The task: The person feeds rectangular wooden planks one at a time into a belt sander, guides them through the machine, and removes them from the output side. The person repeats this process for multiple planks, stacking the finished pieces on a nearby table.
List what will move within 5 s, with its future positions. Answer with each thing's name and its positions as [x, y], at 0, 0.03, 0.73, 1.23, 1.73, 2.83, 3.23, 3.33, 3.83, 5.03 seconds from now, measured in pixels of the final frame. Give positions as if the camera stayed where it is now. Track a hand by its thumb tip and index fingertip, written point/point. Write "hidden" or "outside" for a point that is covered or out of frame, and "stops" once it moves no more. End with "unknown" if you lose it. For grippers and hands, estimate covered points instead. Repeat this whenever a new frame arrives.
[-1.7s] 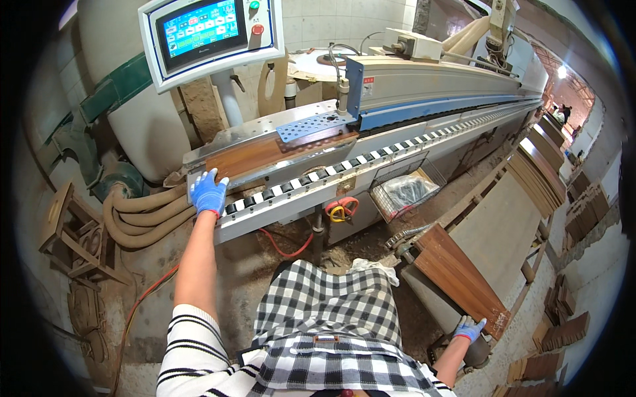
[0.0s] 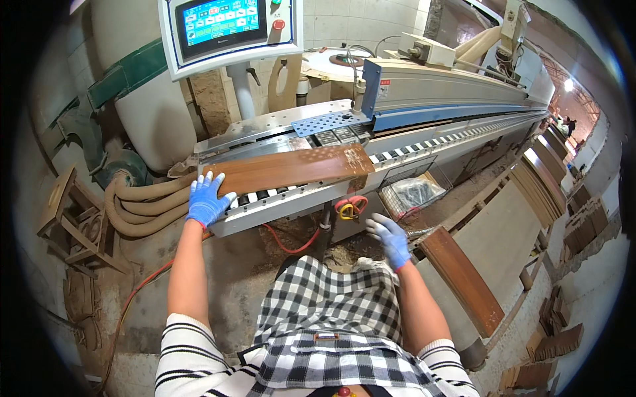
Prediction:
brown wooden plank: [286, 169] [288, 166] [278, 148] [276, 149] [278, 149] [276, 148] [292, 144] [300, 143] [336, 137] hidden
brown wooden plank: [462, 278] [462, 278] [471, 281] [466, 279] [466, 279] [455, 282] [455, 283] [455, 284] [452, 283] [282, 170]
left hand: [233, 195]/[221, 175] [234, 193]/[220, 173] [238, 173]/[218, 160] [235, 173]/[218, 160] [234, 173]/[217, 161] [216, 178]/[206, 168] [237, 171]/[227, 163] [246, 168]/[237, 161] [265, 167]/[254, 150] [230, 199]/[219, 179]
right hand: [374, 222]/[370, 213] [384, 228]/[382, 218] [428, 251]/[425, 242] [426, 286]/[430, 281] [468, 296]/[456, 296] [472, 308]/[460, 304] [477, 313]/[465, 310] [476, 313]/[465, 310] [474, 315]/[462, 313] [355, 214]/[344, 204]

